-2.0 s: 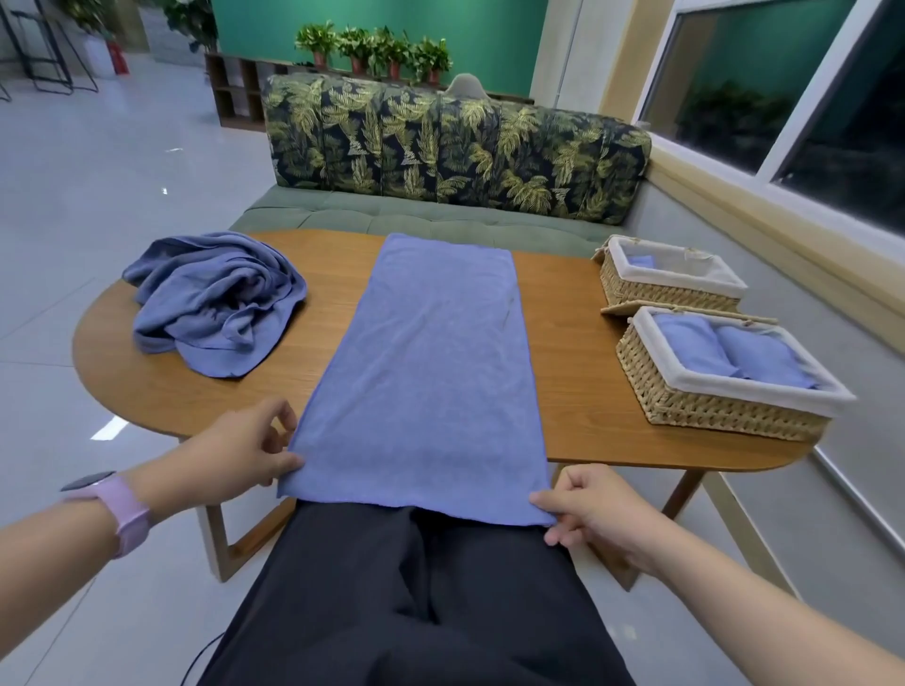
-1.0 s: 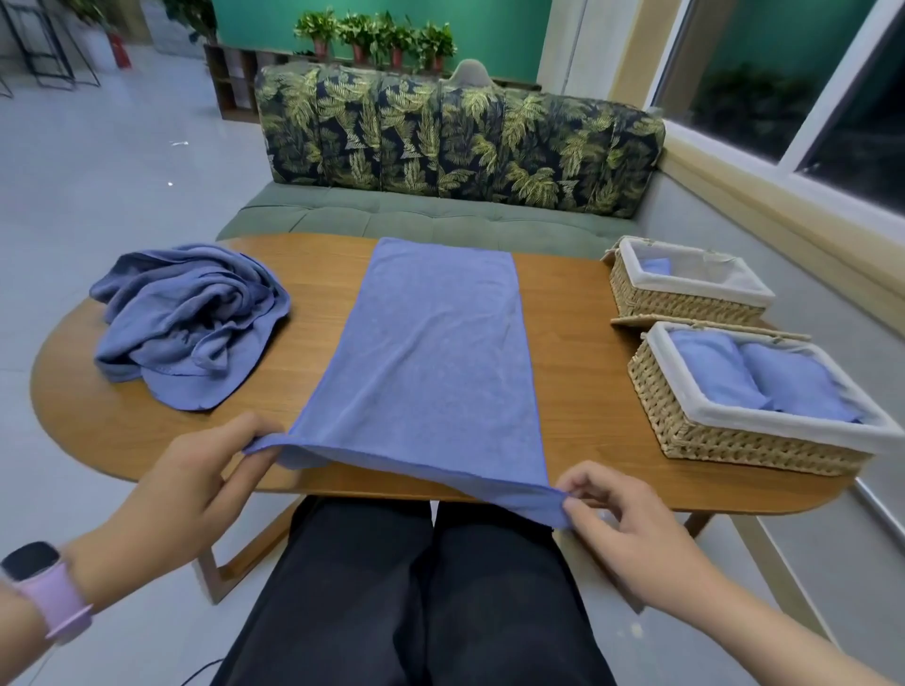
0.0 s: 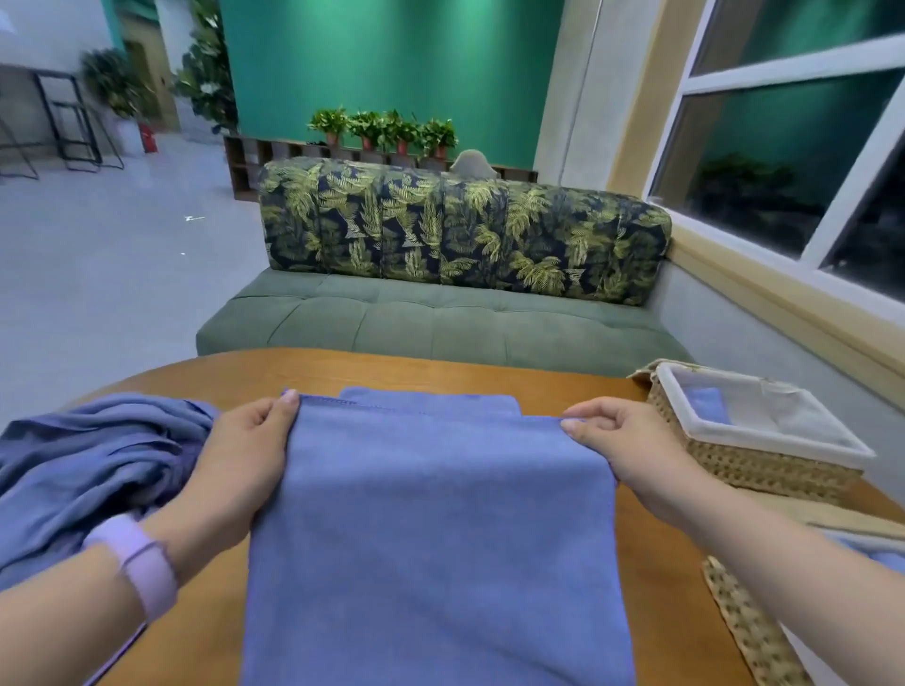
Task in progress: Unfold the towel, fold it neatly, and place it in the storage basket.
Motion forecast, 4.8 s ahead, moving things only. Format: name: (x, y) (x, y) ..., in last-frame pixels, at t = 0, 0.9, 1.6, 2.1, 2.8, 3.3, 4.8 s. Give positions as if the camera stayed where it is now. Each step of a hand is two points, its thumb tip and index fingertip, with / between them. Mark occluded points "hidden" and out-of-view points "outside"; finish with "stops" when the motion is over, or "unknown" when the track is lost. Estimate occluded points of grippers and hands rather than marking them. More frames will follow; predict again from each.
blue towel with yoga logo: (438, 545) (438, 497) (432, 532) (450, 547) (452, 520) (457, 514) (453, 460)
left hand: (297, 387)/(291, 433) (375, 422)/(372, 423) (396, 575)/(402, 510) outside/(414, 605) (338, 596)/(362, 569) (333, 546)/(336, 548) (393, 402)/(390, 394)
right hand: (563, 425)/(563, 425) (491, 391)/(493, 403) (492, 530)/(508, 484) (498, 604)/(515, 582) (587, 629)/(568, 600) (589, 606)/(571, 592) (505, 409)/(514, 400)

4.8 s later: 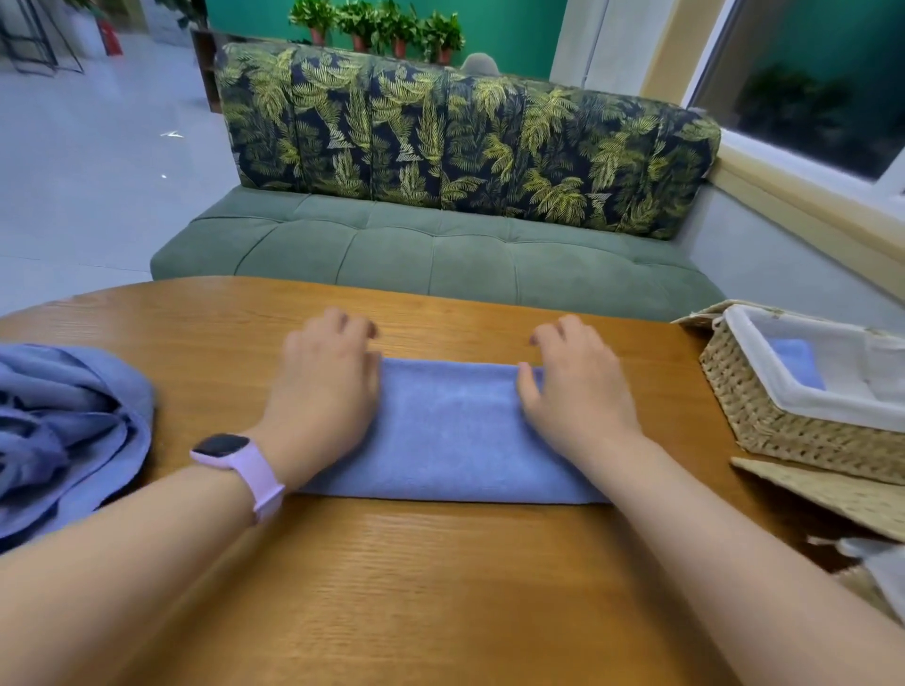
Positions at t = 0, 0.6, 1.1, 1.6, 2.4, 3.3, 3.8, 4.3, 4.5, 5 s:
blue towel with yoga logo: (452, 430) (453, 433) (466, 435) (452, 436) (433, 429) (390, 507) (399, 454) (395, 446) (392, 448) (412, 467)
left hand: (372, 351)/(368, 340) (424, 410)/(398, 354) (423, 452)/(357, 451) (398, 415)/(346, 415) (394, 487)/(369, 442) (302, 445)/(253, 522) (323, 381)/(300, 416) (386, 442)/(368, 391) (383, 444)/(360, 373) (373, 480)/(369, 473)
right hand: (526, 364)/(538, 351) (474, 409)/(501, 363) (510, 400)/(539, 378) (507, 445)/(551, 452) (366, 632)/(377, 480) (468, 441)/(498, 420) (446, 385)/(458, 363) (399, 443)/(396, 392) (398, 444)/(409, 384) (431, 453)/(464, 414)

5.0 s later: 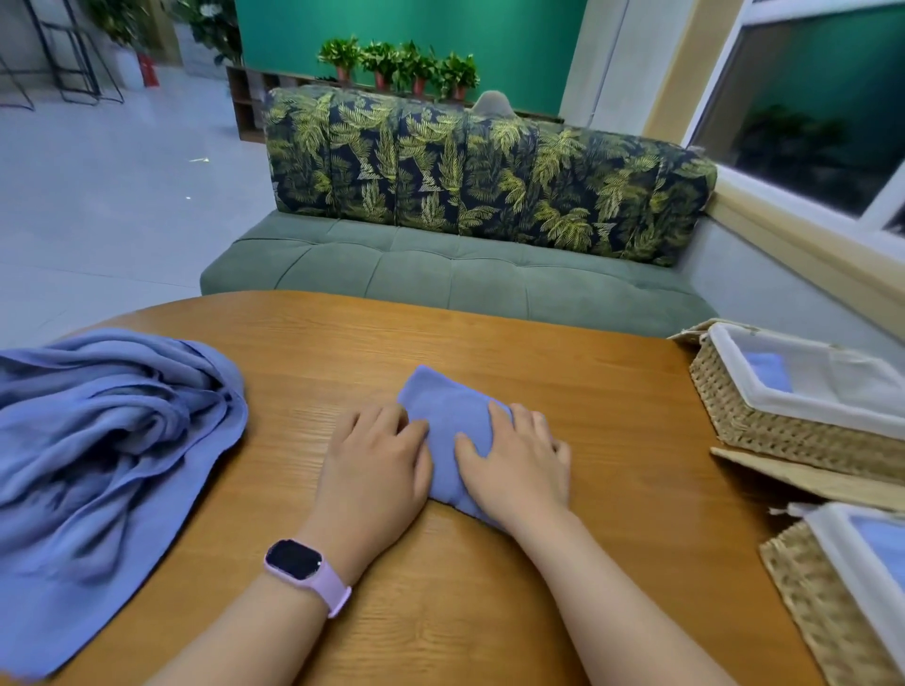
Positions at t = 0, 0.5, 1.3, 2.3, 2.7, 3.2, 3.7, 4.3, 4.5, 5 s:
blue towel with yoga logo: (450, 441) (471, 484) (478, 467) (461, 426) (472, 428) (499, 439) (695, 461) outside outside (858, 379)
left hand: (422, 447)/(416, 444) (454, 476)/(415, 400) (466, 548)/(466, 458) (435, 394)/(391, 421) (441, 397)/(405, 413) (471, 372)/(463, 348) (712, 369)/(683, 332) outside outside/(904, 300) (862, 389)/(845, 348)
right hand: (465, 430)/(489, 404) (514, 507)/(550, 518) (498, 533)/(493, 503) (485, 388)/(524, 402) (495, 393)/(516, 412) (533, 445)/(516, 438) (713, 459)/(652, 452) outside outside/(898, 362) (872, 367)/(877, 374)

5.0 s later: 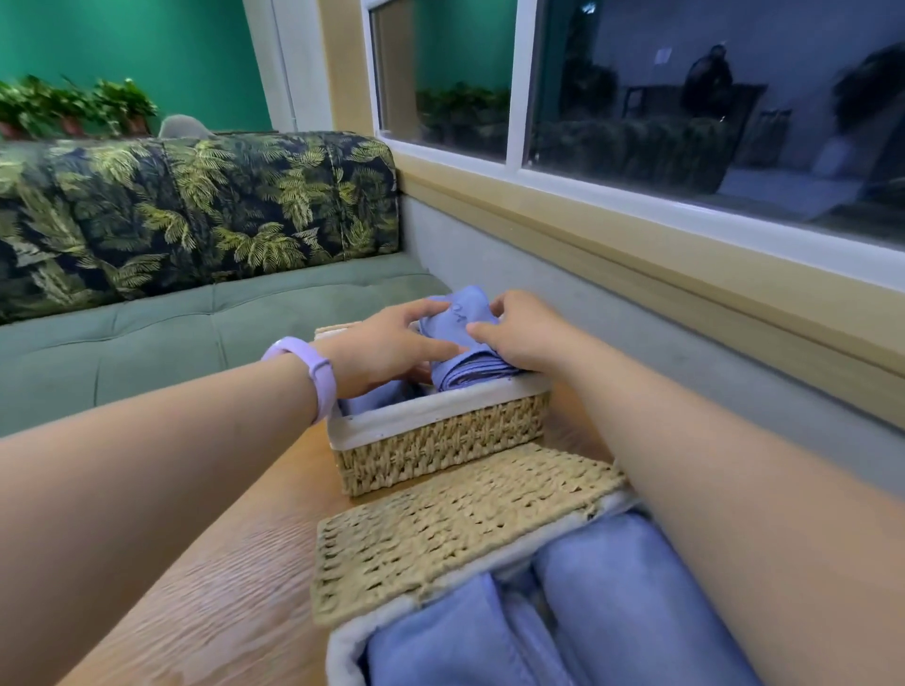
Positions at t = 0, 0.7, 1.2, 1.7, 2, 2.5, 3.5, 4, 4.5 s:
blue towel with yoga logo: (467, 342) (441, 377) (409, 386) stops
left hand: (464, 356)/(451, 309) (444, 374)/(434, 375) outside unknown
right hand: (470, 323)/(488, 325) (469, 324)/(453, 319) outside unknown

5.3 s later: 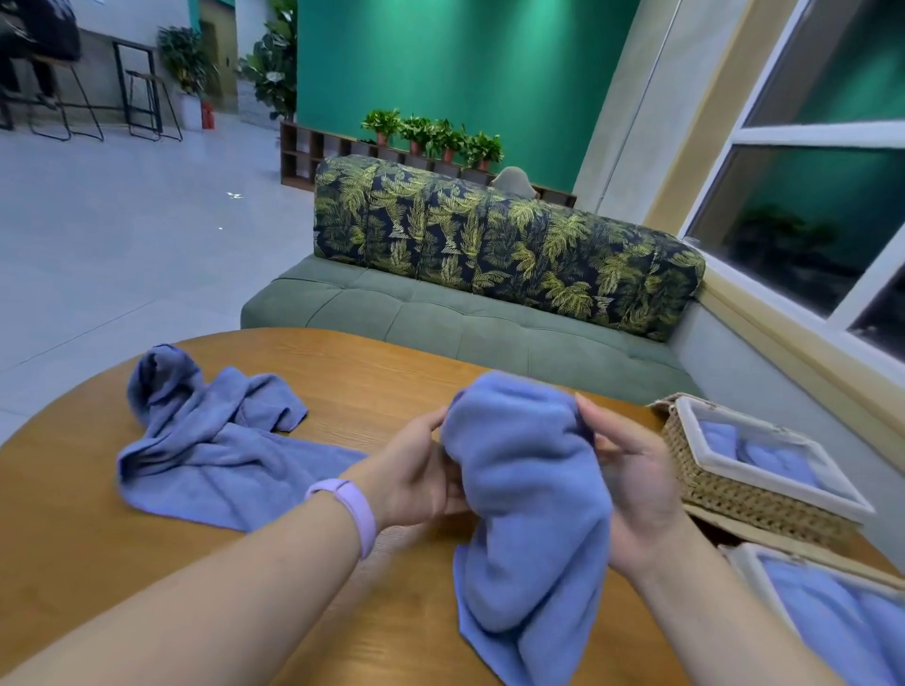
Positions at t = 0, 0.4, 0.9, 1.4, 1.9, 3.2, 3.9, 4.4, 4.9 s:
blue towel: (530, 516) (492, 546) (482, 498) (476, 520) (489, 515) (488, 516) (465, 477) (464, 457) (472, 478)
left hand: (465, 415)/(490, 450) (492, 396)/(517, 433) (413, 336)/(446, 357) (355, 324)/(383, 342) (379, 353)/(402, 376) (433, 469)/(423, 441) (464, 404)/(432, 378) (456, 365)/(439, 368) (440, 412)/(431, 404)
right hand: (564, 399)/(530, 417) (512, 423)/(474, 478) (567, 376)/(557, 377) (534, 474)/(497, 522) (604, 448)/(564, 419) (581, 465)/(577, 418) (496, 428)/(515, 403) (513, 397)/(520, 401) (532, 422)/(528, 426)

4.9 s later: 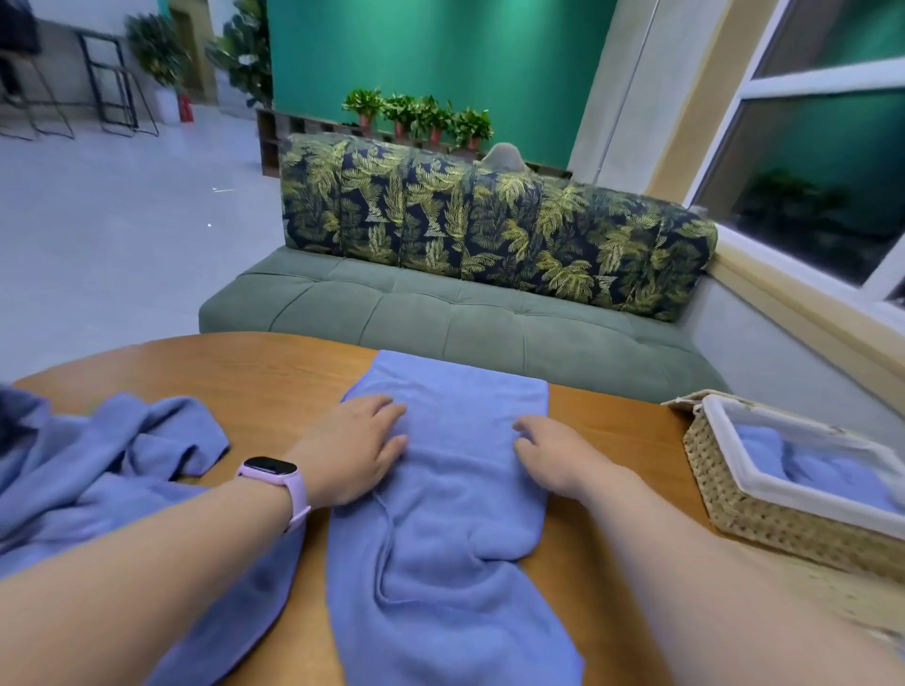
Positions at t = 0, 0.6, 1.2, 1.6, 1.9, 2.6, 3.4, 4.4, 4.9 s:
blue towel: (450, 516) (444, 589) (431, 638) outside outside outside outside outside (463, 560)
left hand: (403, 437)/(397, 423) outside/(439, 632) outside outside outside outside outside outside (311, 424)/(284, 477)
right hand: (524, 439)/(520, 443) (506, 662)/(529, 674) (530, 680)/(521, 670) outside outside outside outside outside (667, 477)/(653, 510)

